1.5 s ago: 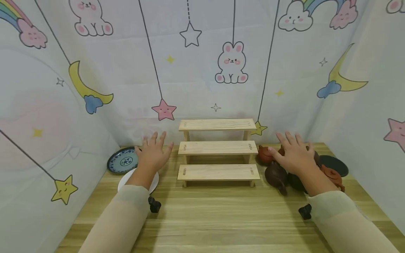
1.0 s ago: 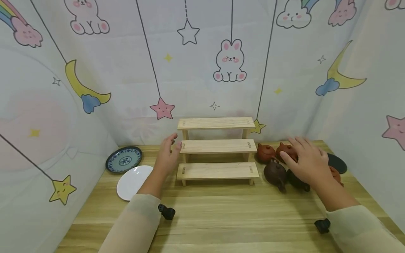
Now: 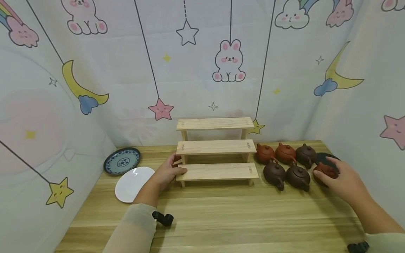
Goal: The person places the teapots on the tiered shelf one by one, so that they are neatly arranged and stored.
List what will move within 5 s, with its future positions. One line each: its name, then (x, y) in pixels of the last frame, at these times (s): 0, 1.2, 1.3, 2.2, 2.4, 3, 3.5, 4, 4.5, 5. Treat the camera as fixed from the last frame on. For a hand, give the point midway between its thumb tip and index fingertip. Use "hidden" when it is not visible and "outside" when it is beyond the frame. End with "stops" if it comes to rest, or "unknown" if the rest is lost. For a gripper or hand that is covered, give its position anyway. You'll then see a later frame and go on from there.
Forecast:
red clay teapot: (325, 172) (325, 165) (324, 161) (237, 139) (222, 134) (198, 118) stops
right hand: (314, 163) (317, 164) (315, 159) (231, 138) (215, 133) (192, 118) (192, 116) (210, 132) (242, 150) (275, 159)

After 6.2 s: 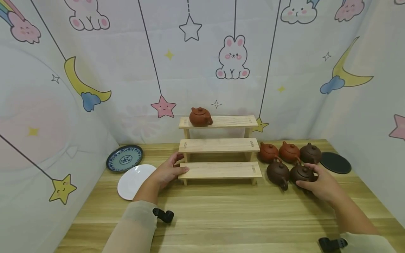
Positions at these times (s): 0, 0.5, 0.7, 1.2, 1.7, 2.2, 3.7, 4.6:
dark brown clay teapot: (302, 176) (306, 166) (298, 163) (262, 157) (245, 130) (233, 115) stops
right hand: (295, 171) (298, 163) (291, 160) (256, 154) (239, 129) (229, 112) (250, 143) (272, 164)

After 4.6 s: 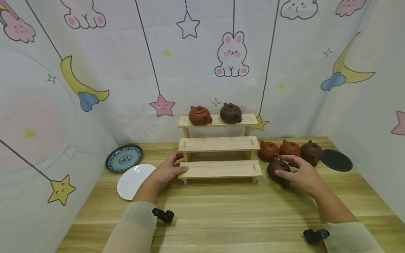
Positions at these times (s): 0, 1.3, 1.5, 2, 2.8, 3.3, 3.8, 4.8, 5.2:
dark brown clay teapot: (278, 170) (275, 164) (267, 164) (235, 169) (209, 143) (203, 140) stops
right hand: (273, 163) (268, 160) (260, 162) (229, 166) (204, 139) (198, 136) (203, 136) (279, 144) (307, 144)

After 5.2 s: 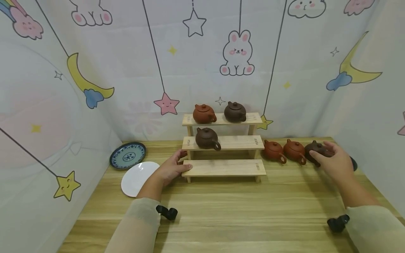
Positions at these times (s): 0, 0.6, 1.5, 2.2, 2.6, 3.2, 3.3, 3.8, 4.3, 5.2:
dark brown clay teapot: (316, 152) (315, 150) (316, 147) (274, 147) (252, 141) (238, 138) stops
right hand: (312, 144) (310, 147) (312, 142) (268, 143) (247, 138) (233, 134) (233, 134) (237, 134) (259, 144) (290, 145)

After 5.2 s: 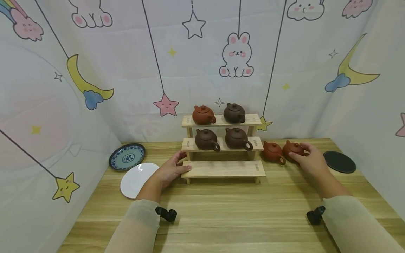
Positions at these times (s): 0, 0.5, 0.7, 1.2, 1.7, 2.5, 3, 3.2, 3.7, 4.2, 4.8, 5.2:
red clay teapot: (293, 151) (293, 150) (296, 150) (299, 154) (280, 161) (218, 169) (206, 165) stops
right hand: (289, 146) (288, 146) (290, 146) (292, 149) (273, 156) (213, 167) (200, 161) (199, 162) (205, 163) (228, 161) (267, 154) (274, 152)

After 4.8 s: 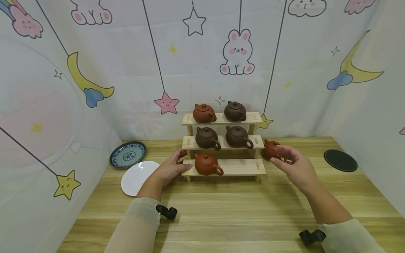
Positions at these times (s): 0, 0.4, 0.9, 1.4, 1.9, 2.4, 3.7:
red clay teapot: (271, 150) (271, 150) (273, 149) (273, 148) (278, 151) (280, 159) (239, 163)
right hand: (267, 152) (275, 150) (270, 147) (267, 146) (272, 146) (273, 155) (234, 159)

